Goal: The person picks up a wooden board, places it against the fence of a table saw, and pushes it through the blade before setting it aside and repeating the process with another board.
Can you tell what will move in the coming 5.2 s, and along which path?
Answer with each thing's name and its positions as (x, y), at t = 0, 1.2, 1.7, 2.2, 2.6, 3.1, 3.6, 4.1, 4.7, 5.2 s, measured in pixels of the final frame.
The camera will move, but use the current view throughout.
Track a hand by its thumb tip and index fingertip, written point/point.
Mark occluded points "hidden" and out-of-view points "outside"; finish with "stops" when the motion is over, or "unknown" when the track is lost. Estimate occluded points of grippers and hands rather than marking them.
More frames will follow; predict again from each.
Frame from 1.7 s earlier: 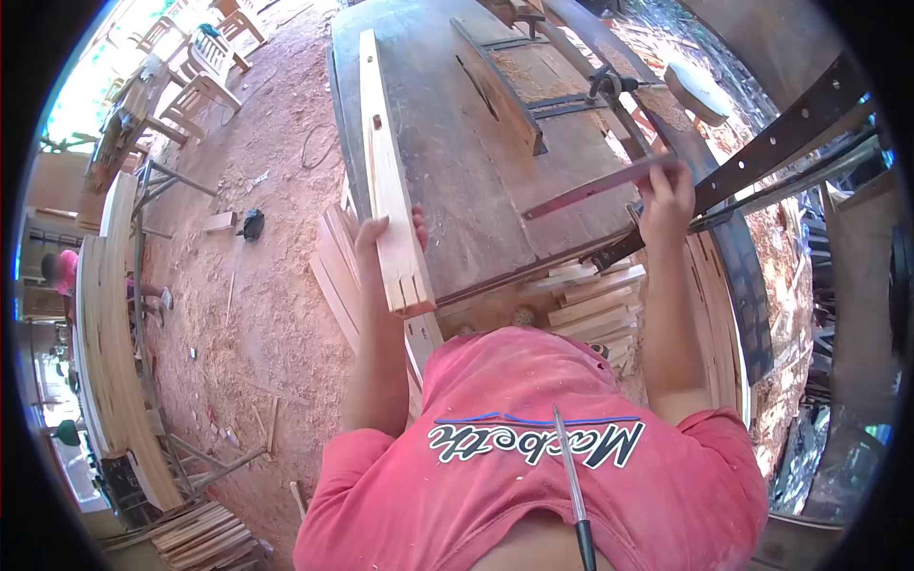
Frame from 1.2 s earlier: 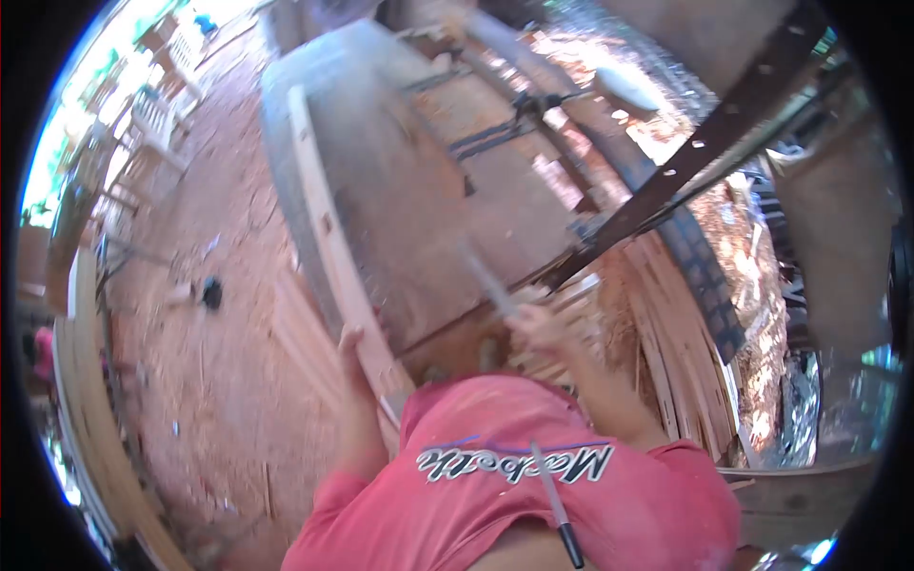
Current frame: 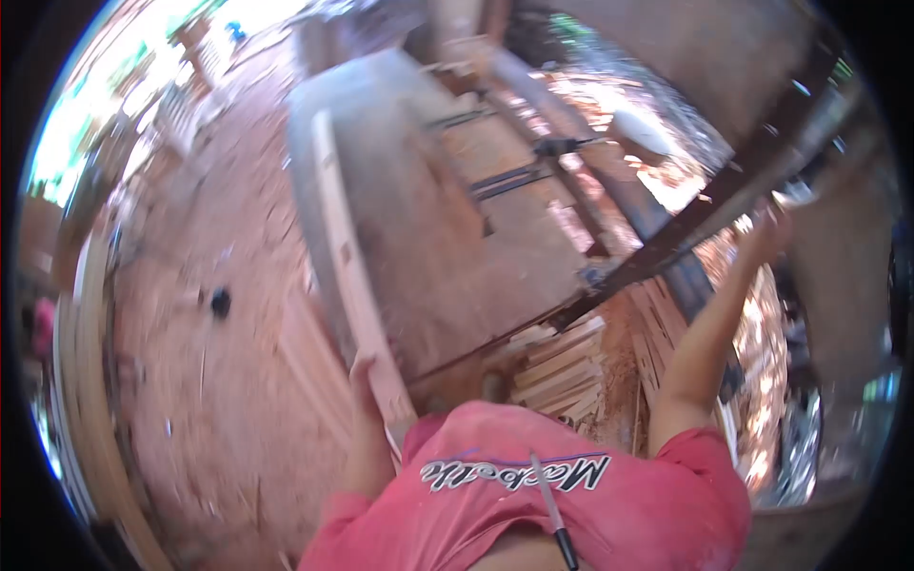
reddish wooden board with mortises: (350, 271) hidden (435, 45) (447, 83) (447, 90) (440, 94) (436, 93) (431, 89) (427, 89) (423, 121)

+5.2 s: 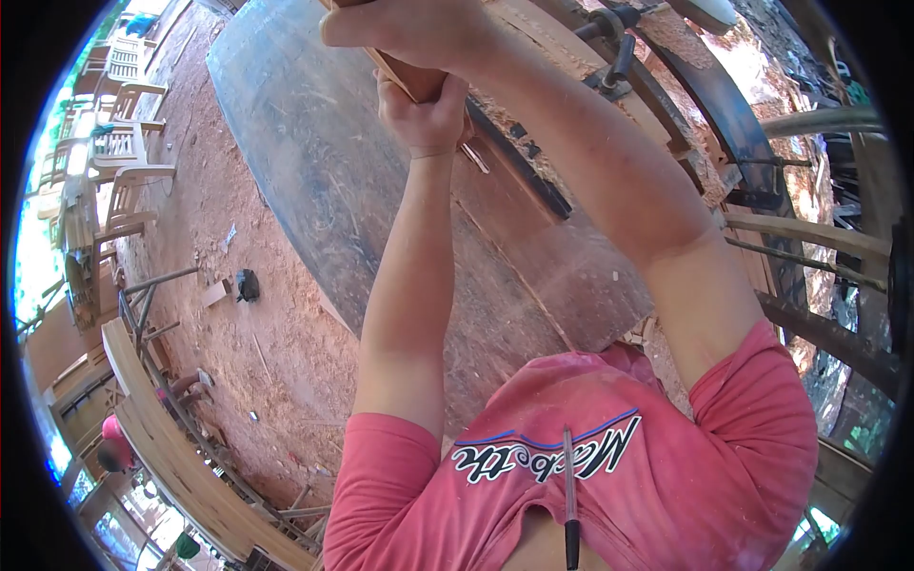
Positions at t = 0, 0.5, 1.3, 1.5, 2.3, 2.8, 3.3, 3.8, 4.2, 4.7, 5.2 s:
reddish wooden board with mortises: (400, 69) outside outside outside (332, 219) (392, 263) (353, 270) (318, 255) (387, 294) (467, 393) (520, 447)
left hand: (457, 69)/(411, 59) (436, 52)/(397, 45) (390, 14)/(357, 19) outside/(342, 8) (367, 323)/(363, 317) (432, 364)/(429, 351) (398, 401)/(400, 380) (357, 376)/(367, 363) (454, 416)/(439, 408) (523, 519)/(516, 524) (628, 508)/(616, 510)
right hand: (341, 12)/outside outside outside outside (259, 292)/(272, 267) (373, 352)/(373, 331) (459, 495)/(439, 491) (436, 477)/(442, 465) (493, 425)/(487, 407) (474, 423)/(463, 424) (490, 479)/(499, 473)

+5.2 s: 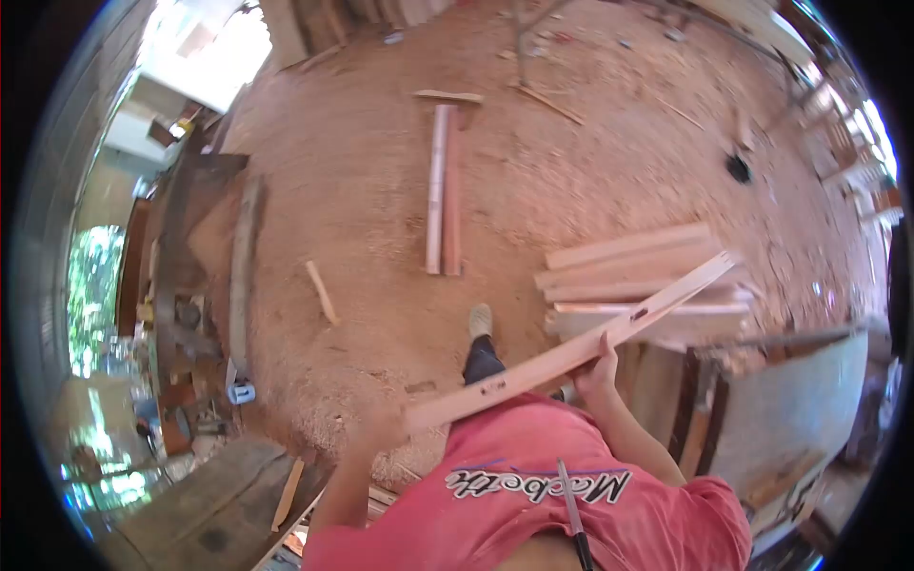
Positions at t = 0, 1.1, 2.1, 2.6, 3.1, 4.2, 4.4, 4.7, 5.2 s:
reddish wooden board with mortises: (571, 354) (457, 174) (503, 190) (503, 190) (503, 190) (503, 190) (503, 190) hidden hidden
pale wooden board with mortises: (614, 308) (614, 308) (662, 303) (649, 309) (611, 306) hidden hidden hidden hidden
left hand: (407, 438)/(401, 415) (465, 221)/(455, 219) (568, 327)/(565, 319) (511, 317)/(515, 339) (394, 337)/(385, 339) (712, 415)/(710, 407) (746, 445)/(744, 437) (778, 488)/(792, 473) (776, 516)/(788, 505)
right hand: (610, 333)/(584, 330) (541, 377)/(560, 371) (561, 384)/(567, 385) (642, 343)/(622, 338) (592, 304)/(597, 318) unknown

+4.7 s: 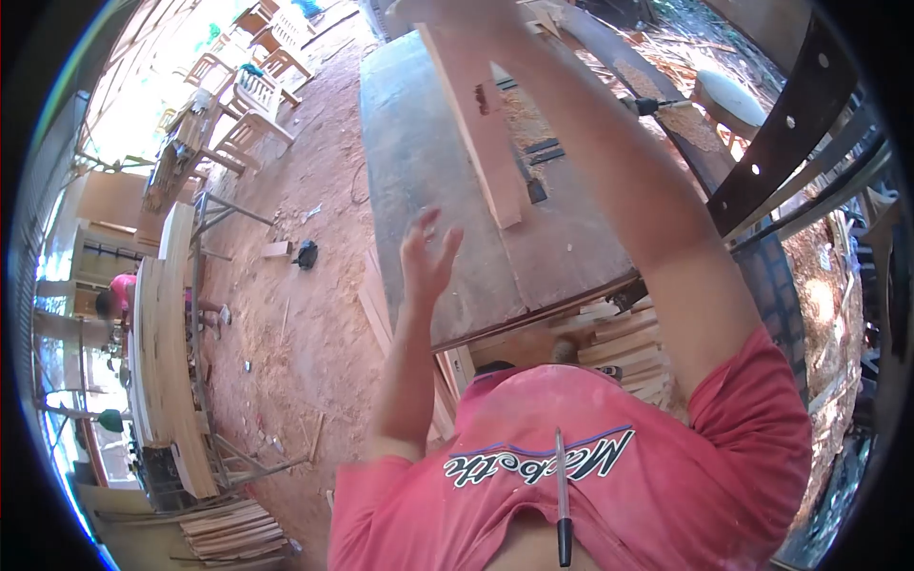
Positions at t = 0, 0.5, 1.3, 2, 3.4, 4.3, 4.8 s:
pale wooden board with mortises: (460, 50) (453, 32) (476, 53) (470, 55) (466, 78) (457, 21) (451, 30)
left hand: (458, 229)/(437, 211) (518, 149)/(499, 136) (524, 142)/(502, 122) (515, 130)/(495, 113) (498, 101)/(476, 89) (486, 80)/(470, 74) (477, 68)/(460, 63)
right hand: (405, 12)/outside (418, 47)/(437, 11) (441, 46)/(456, 23) (443, 57)/(458, 41) (429, 31)/(439, 18) (425, 28)/(436, 20) (417, 14)/(425, 10)

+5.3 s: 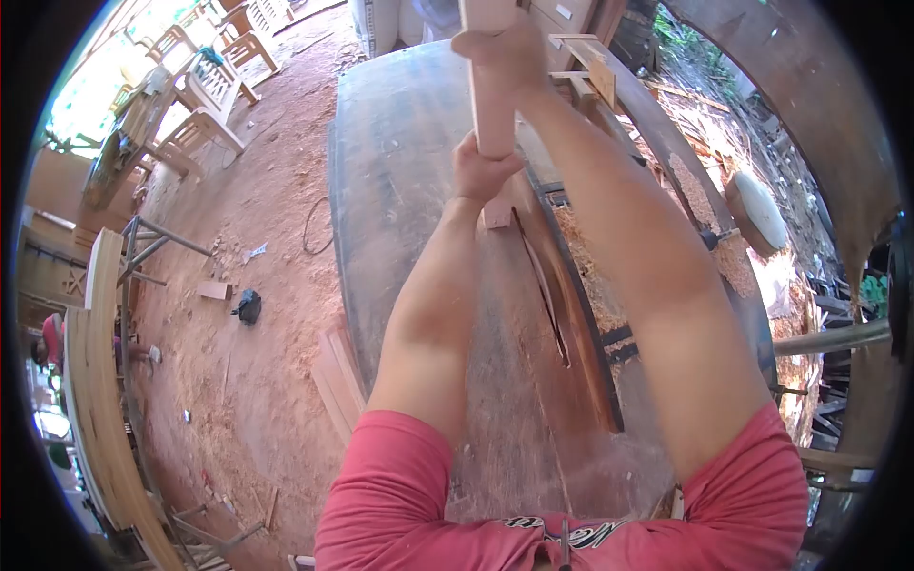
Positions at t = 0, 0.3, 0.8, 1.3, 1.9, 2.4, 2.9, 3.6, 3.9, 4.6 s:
pale wooden board with mortises: (493, 71) (370, 110) (194, 510) outside hidden outside hidden (786, 331) (699, 248) (655, 240)
left hand: (521, 156)/(502, 141) (453, 289)/(437, 263) outside/(399, 568) outside unknown
right hand: (462, 41)/(478, 26) (327, 197)/(365, 145) outside/(152, 509) outside (596, 523)/(622, 479) (589, 545)/(597, 505) outside/(800, 489) (735, 414)/(781, 286) (722, 402)/(764, 275) (680, 342)/(714, 256)

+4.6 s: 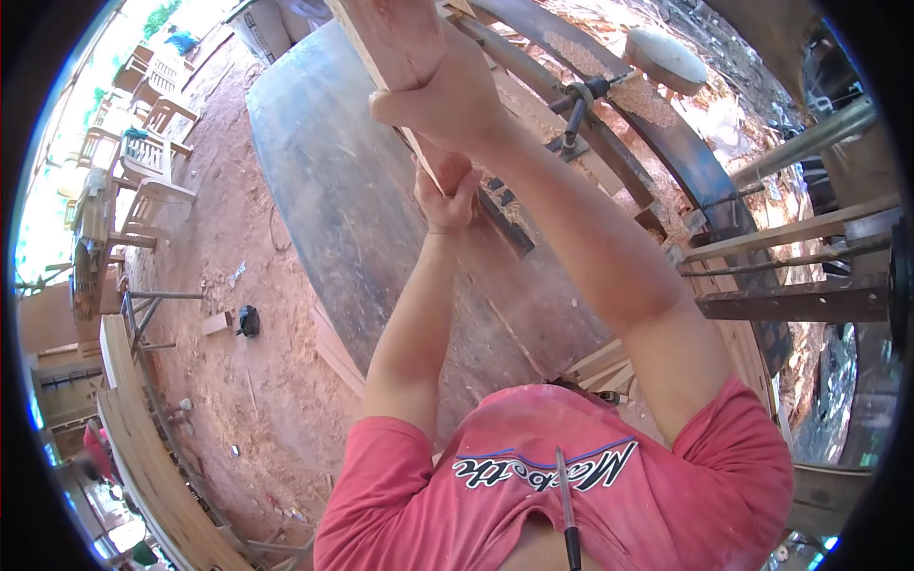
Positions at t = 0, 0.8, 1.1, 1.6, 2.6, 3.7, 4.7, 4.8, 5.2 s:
pale wooden board with mortises: (407, 71) (409, 112) (405, 112) (397, 104) (357, 38) (259, 59) (373, 411) (382, 424) (434, 446)
left hand: (476, 171)/(439, 148) (455, 152)/(431, 135) (447, 143)/(426, 131) (442, 135)/(417, 122) (423, 111)/(394, 95) (345, 109)/(343, 102) (414, 489)/(424, 481) (411, 472)/(423, 460) (454, 451)/(474, 438)
right hand: (382, 100)/(392, 48) (364, 71)/(373, 35) (356, 63)/(362, 26) (351, 57)/(356, 41) (334, 39)/(340, 27) (245, 86)/(253, 52) (362, 411)/(370, 397) (377, 413)/(380, 386) (499, 507)/(485, 493)

